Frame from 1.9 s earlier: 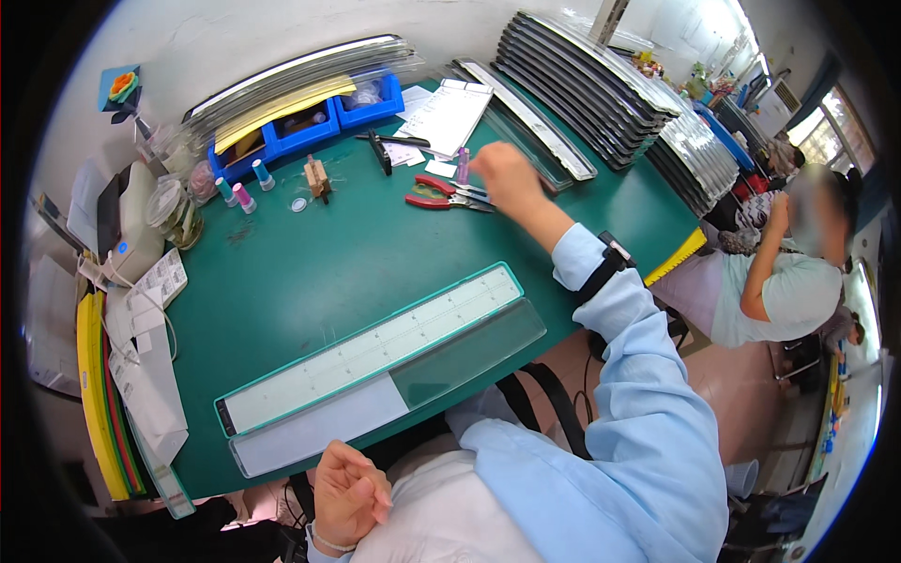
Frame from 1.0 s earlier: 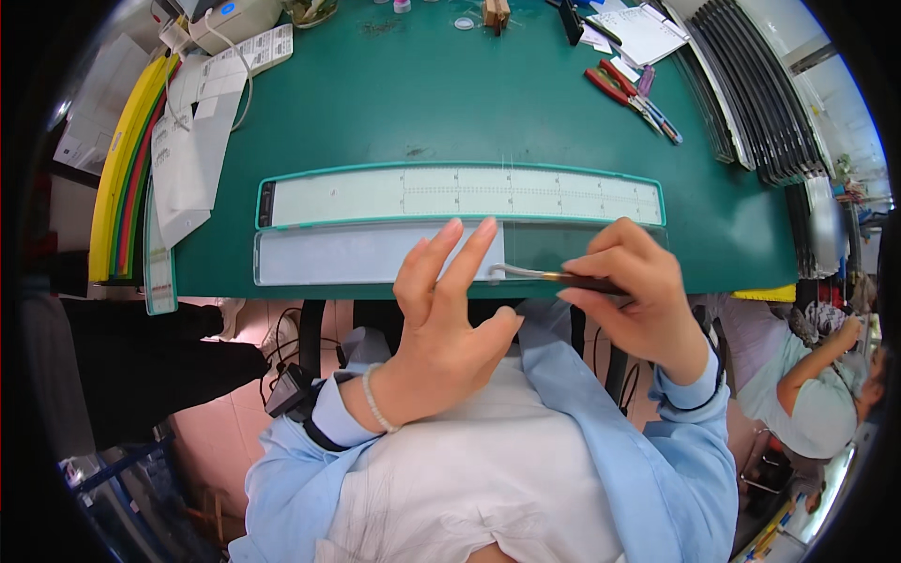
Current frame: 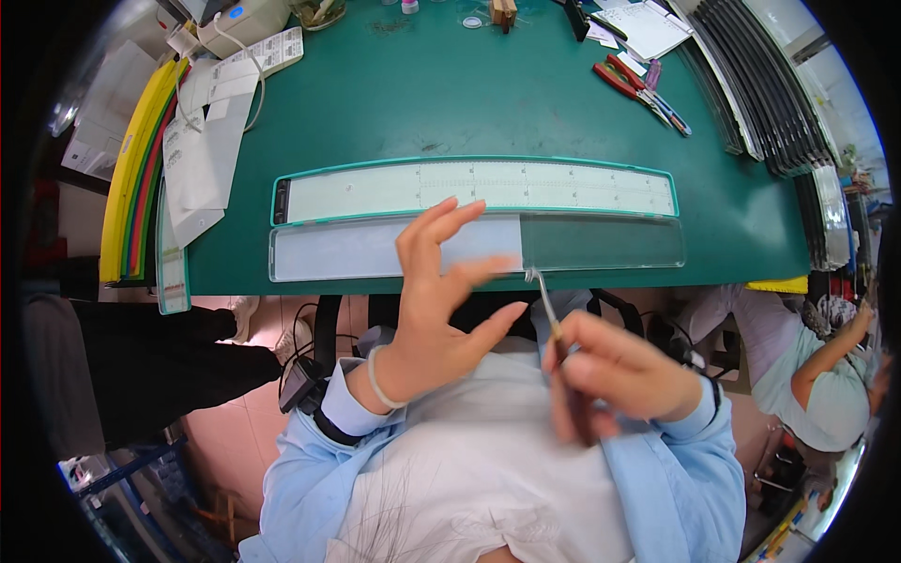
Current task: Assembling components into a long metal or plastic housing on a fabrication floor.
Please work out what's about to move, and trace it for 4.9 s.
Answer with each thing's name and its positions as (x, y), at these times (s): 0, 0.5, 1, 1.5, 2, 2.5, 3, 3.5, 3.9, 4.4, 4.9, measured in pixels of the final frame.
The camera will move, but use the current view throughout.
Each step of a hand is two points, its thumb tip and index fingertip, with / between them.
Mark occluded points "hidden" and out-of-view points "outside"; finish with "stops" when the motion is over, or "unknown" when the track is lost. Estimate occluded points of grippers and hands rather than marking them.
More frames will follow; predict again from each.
hook tool with dark wooden handle: (563, 359) (547, 418) (584, 408) (619, 264) (713, 139) hidden hidden hidden (709, 146) stops
thin fishing line with hooks: (525, 169) (538, 196) (545, 156) (529, 143) (523, 114) (524, 110) (513, 68) (409, 139) (362, 237) (315, 244) (319, 246)
left hand: (507, 301)/(516, 267) (531, 285)/(553, 239) (552, 274)/(571, 230) (534, 257)/(539, 252) (535, 278)/(543, 268) (527, 262)/(529, 271) (390, 261)/(384, 247) (314, 248)/(337, 222) (341, 259)/(360, 240) (309, 268)/(294, 274) (319, 271)/(302, 274)
right hand: (565, 370)/(543, 374) (547, 456)/(534, 445) (590, 455)/(585, 441) (611, 282)/(630, 272) (704, 137)/(714, 133) (525, 30)/(511, 23) outside (505, 98)/(489, 76) (395, 252)/(388, 240) (349, 211)/(334, 214) (339, 225)/(337, 230)

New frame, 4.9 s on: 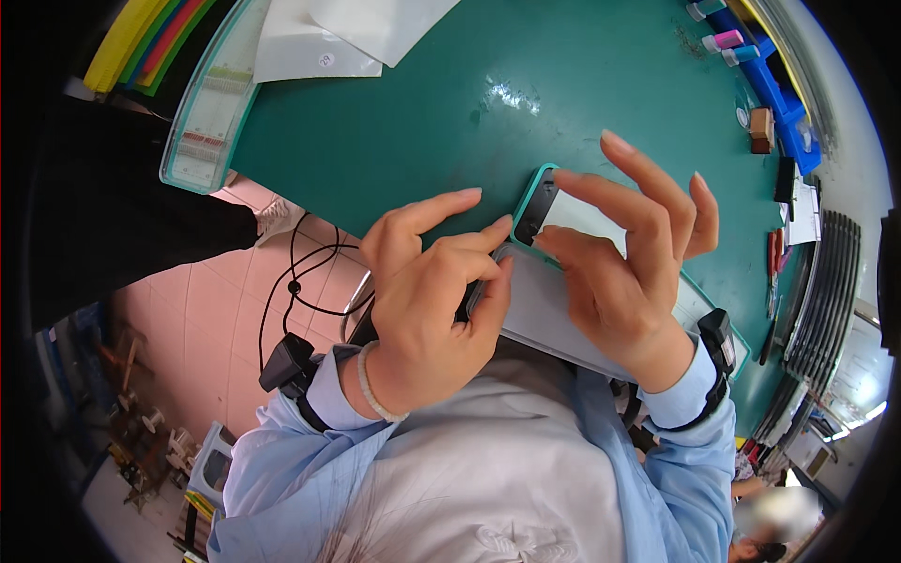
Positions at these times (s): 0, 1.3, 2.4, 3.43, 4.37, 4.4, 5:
thin fishing line with hooks: (524, 242) (704, 242) (646, 296) hidden (639, 296) (642, 297) (644, 302)
left hand: (492, 263)/(490, 272) (368, 202)/(435, 156) (362, 165)/(414, 127) unknown
right hand: (564, 236)/(567, 248) (790, 281)/(795, 279) (713, 349)/(725, 351) (733, 273)/(737, 274) (738, 301)/(748, 303) (737, 312)/(747, 314) (713, 359)/(721, 360)

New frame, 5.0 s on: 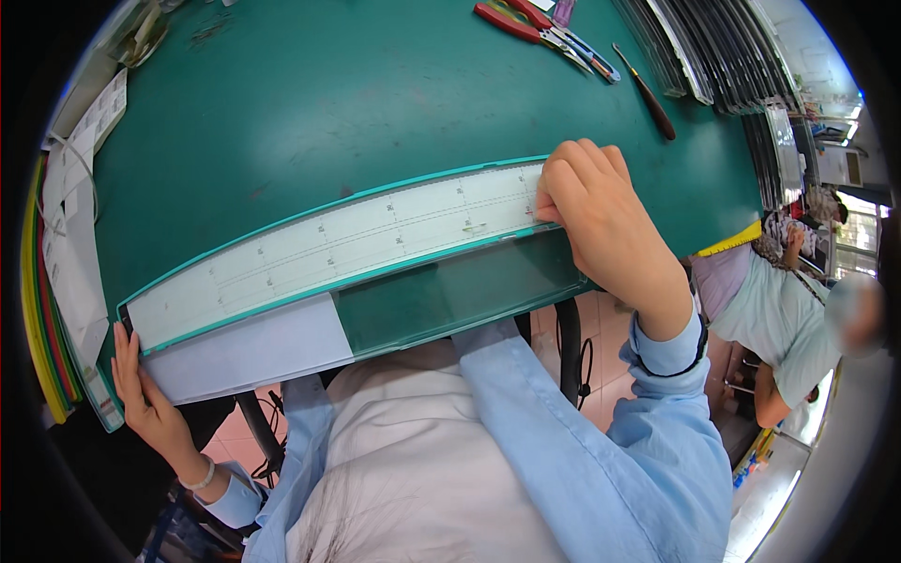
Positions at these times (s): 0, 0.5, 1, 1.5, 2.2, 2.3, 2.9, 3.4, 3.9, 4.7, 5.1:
long teal case with clear hinged lid: (310, 293) (310, 293) (310, 293) (331, 278) (337, 264) (344, 264) stops
red-handled pliers: (532, 28) (532, 28) (532, 28) (512, 4) (584, 175) (568, 176) (565, 187) (569, 197) (566, 190) (570, 190) (577, 192)
left hand: (135, 367)/(131, 331) (135, 366)/(129, 331) (398, 343)/(366, 264) (465, 338)/(426, 214) (488, 322)/(459, 207) (485, 322)/(460, 209) (480, 320)/(457, 211) (485, 316)/(464, 216) (480, 316)/(457, 213) (478, 314)/(462, 217) (481, 311)/(469, 219)
right hand: (559, 206)/(559, 201) (598, 187)/(596, 166) (596, 52)/(617, 36) (480, 24)/outside (701, 151)/(643, 102) (683, 161)/(611, 99) (739, 236)/(632, 89) (741, 249)/(636, 110) (736, 252)/(628, 104) (737, 234)/(634, 117) (737, 242)/(638, 119)

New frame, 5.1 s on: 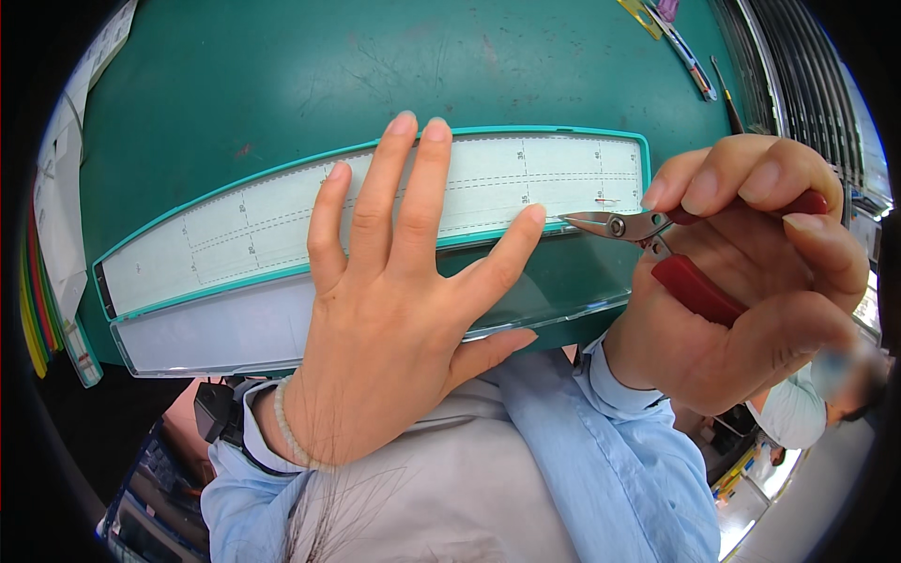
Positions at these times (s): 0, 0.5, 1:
left hand: (513, 335)/(525, 224) (498, 337)/(503, 216) (495, 338)/(500, 218)

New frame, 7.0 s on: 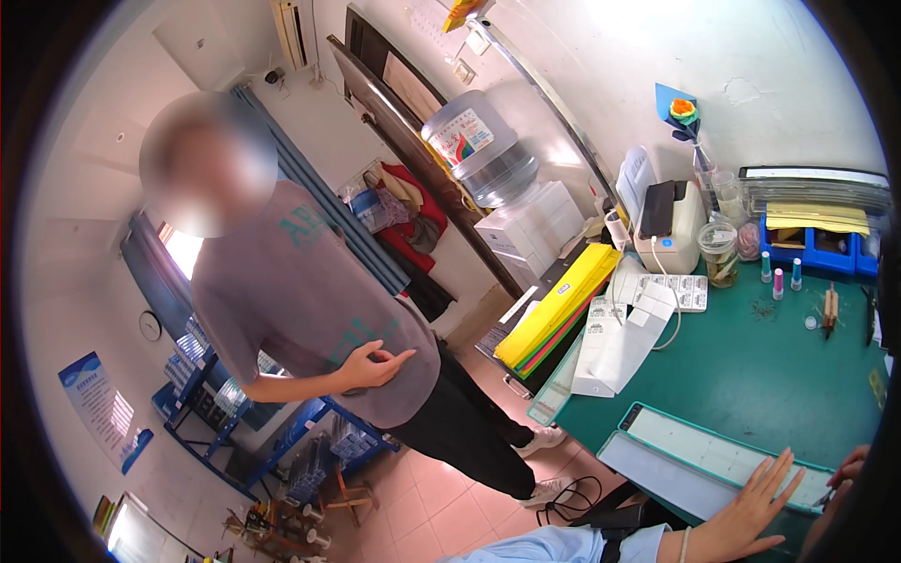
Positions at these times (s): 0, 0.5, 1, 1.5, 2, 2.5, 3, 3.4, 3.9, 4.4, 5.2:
long teal case with clear hinged lid: (711, 464) (711, 464) (711, 464) (711, 464) (711, 464) (751, 491) stops

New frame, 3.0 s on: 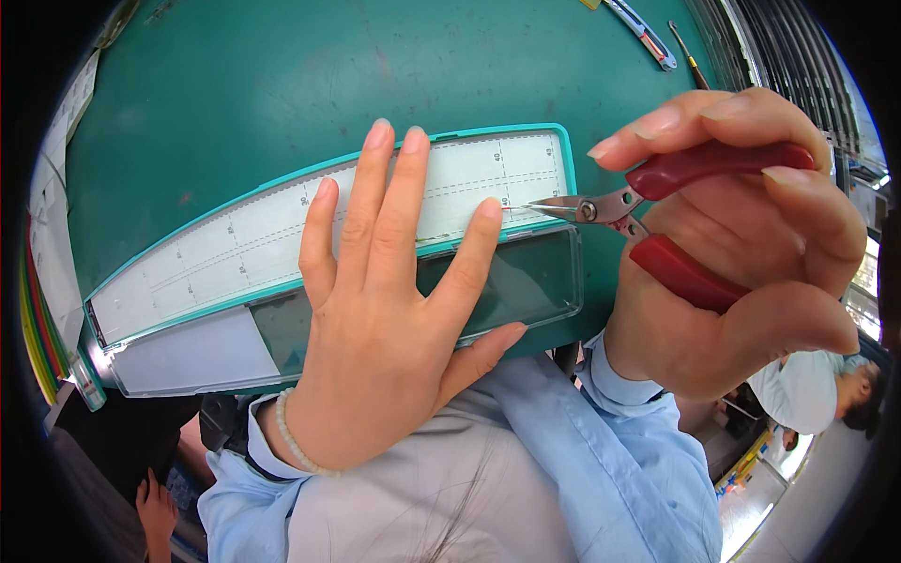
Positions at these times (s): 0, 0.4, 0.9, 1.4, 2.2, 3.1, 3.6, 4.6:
left hand: (493, 326)/(491, 212) (511, 332)/(503, 219) (510, 329)/(503, 220) (506, 325)/(511, 220) (501, 324)/(509, 222) unknown
right hand: (840, 383)/(822, 159) (843, 389)/(821, 191) (834, 417)/(809, 196) (841, 404)/(814, 191) (835, 416)/(813, 204) (845, 359)/(809, 176) (844, 351)/(805, 190) (846, 363)/(815, 200)

